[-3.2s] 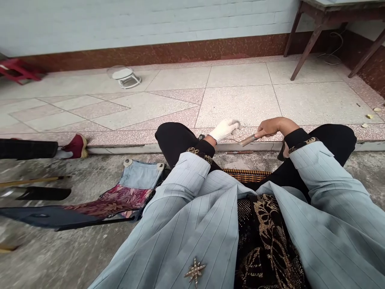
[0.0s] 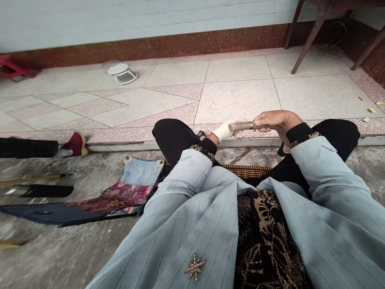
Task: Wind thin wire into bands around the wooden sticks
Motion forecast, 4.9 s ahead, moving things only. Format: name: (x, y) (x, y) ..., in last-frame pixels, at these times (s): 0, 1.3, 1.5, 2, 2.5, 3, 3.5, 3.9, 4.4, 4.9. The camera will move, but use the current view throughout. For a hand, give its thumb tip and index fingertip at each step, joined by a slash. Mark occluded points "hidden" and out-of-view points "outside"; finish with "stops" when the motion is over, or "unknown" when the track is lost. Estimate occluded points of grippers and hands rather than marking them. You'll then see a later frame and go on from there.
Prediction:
bent wooden stick with wire band: (254, 125) (253, 133) (255, 136) (253, 110) (251, 132) (253, 125) (251, 128) (253, 137) (254, 110) (251, 132)
right hand: (252, 125)/(260, 129) (249, 135)/(261, 137) (250, 140)/(262, 139) (250, 107)/(252, 116) (250, 133)/(259, 136) (250, 127)/(261, 129) (249, 128)/(257, 133) (250, 139)/(260, 138) (251, 105)/(252, 114) (250, 132)/(259, 135)

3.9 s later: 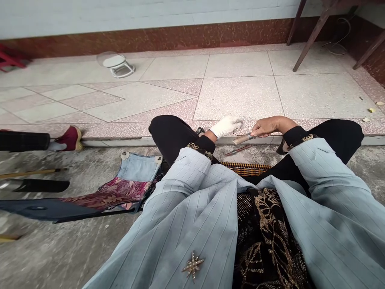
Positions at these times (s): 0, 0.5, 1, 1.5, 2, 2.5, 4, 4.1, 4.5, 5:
bent wooden stick with wire band: (253, 135) (255, 108) (251, 129) (257, 109) (252, 131) (254, 122) (250, 124) (251, 128) (253, 127) (253, 112)
left hand: (239, 127)/(241, 128) (246, 126)/(246, 130) (244, 127)/(244, 129) (246, 127)/(247, 132) (243, 128)/(243, 131) (247, 129)/(246, 134) (243, 124)/(242, 129) (242, 125)/(243, 128) (245, 129)/(246, 133) (247, 127)/(248, 130)
right hand: (250, 137)/(260, 137) (252, 102)/(253, 112) (250, 129)/(259, 133) (252, 109)/(257, 116) (251, 131)/(260, 135) (251, 124)/(260, 126) (248, 125)/(258, 129) (249, 129)/(258, 133) (250, 130)/(259, 129) (248, 111)/(254, 118)

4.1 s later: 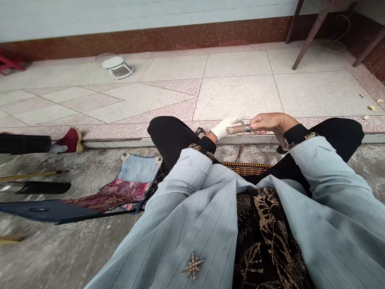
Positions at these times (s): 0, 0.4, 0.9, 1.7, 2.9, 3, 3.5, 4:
bent wooden stick with wire band: (250, 128) (252, 126) (253, 111) (254, 139) (254, 139) (255, 139) (255, 109) (252, 135)
left hand: (242, 124)/(243, 128) (245, 128)/(246, 132) (247, 126)/(248, 130) (242, 129)/(243, 130) (244, 134)/(245, 135) (244, 134)/(245, 136) (248, 132)/(248, 135) (243, 131)/(244, 133)
right hand: (249, 129)/(258, 133) (250, 130)/(259, 128) (247, 110)/(254, 117) (252, 142)/(261, 141) (252, 140)/(262, 139) (253, 141)/(263, 140) (252, 105)/(253, 114) (252, 136)/(261, 138)

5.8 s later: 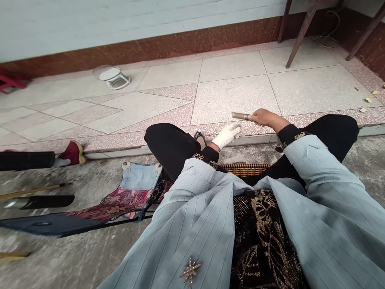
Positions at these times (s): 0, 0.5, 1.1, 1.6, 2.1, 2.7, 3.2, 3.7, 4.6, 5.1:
bent wooden stick with wire band: (250, 117) (248, 133) (250, 117) (247, 128) (248, 124) (245, 120) (249, 128) (247, 135) (247, 121) (250, 115)
left hand: (242, 129)/(243, 132) (238, 131)/(240, 133) (243, 133)/(243, 136) (238, 130)/(238, 131) (241, 130)/(243, 133) (238, 132)/(238, 134) (240, 132)/(242, 134) (239, 133)/(240, 136) (233, 124)/(236, 126) (239, 131)/(241, 135)
right hand: (245, 119)/(253, 124) (248, 134)/(256, 136) (246, 118)/(254, 122) (246, 129)/(254, 133) (246, 128)/(254, 129) (244, 121)/(251, 127) (248, 130)/(255, 131) (248, 137)/(256, 138) (246, 120)/(252, 127) (246, 116)/(251, 122)

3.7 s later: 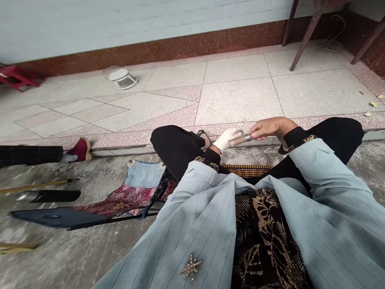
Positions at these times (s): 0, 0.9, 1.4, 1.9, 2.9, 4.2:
bent wooden stick with wire band: (250, 136) (250, 123) (253, 117) (245, 131) (247, 130) (249, 143)
left hand: (242, 134)/(243, 138) (237, 125)/(239, 128) (242, 133)/(244, 137) (235, 129)/(237, 131) (238, 134)/(240, 133) (239, 139)/(240, 141)
right hand: (251, 139)/(259, 140) (249, 122)/(255, 128) (250, 118)/(254, 123) (243, 132)/(252, 137) (243, 132)/(252, 136) (247, 144)/(256, 145)

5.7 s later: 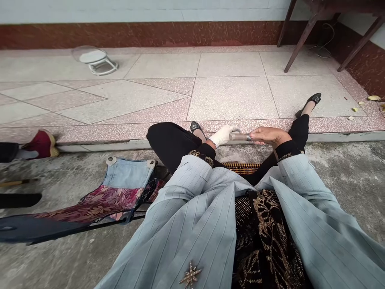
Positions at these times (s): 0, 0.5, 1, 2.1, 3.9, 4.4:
left hand: (238, 135)/(240, 136) (246, 138)/(247, 141) (242, 141)/(242, 142) (236, 131)/(237, 132) (243, 138)/(243, 139) (244, 139)/(246, 141)
right hand: (248, 137)/(253, 142) (249, 130)/(255, 136) (249, 139)/(256, 144) (249, 139)/(250, 142) (256, 142)/(257, 145) (252, 142)/(259, 144)

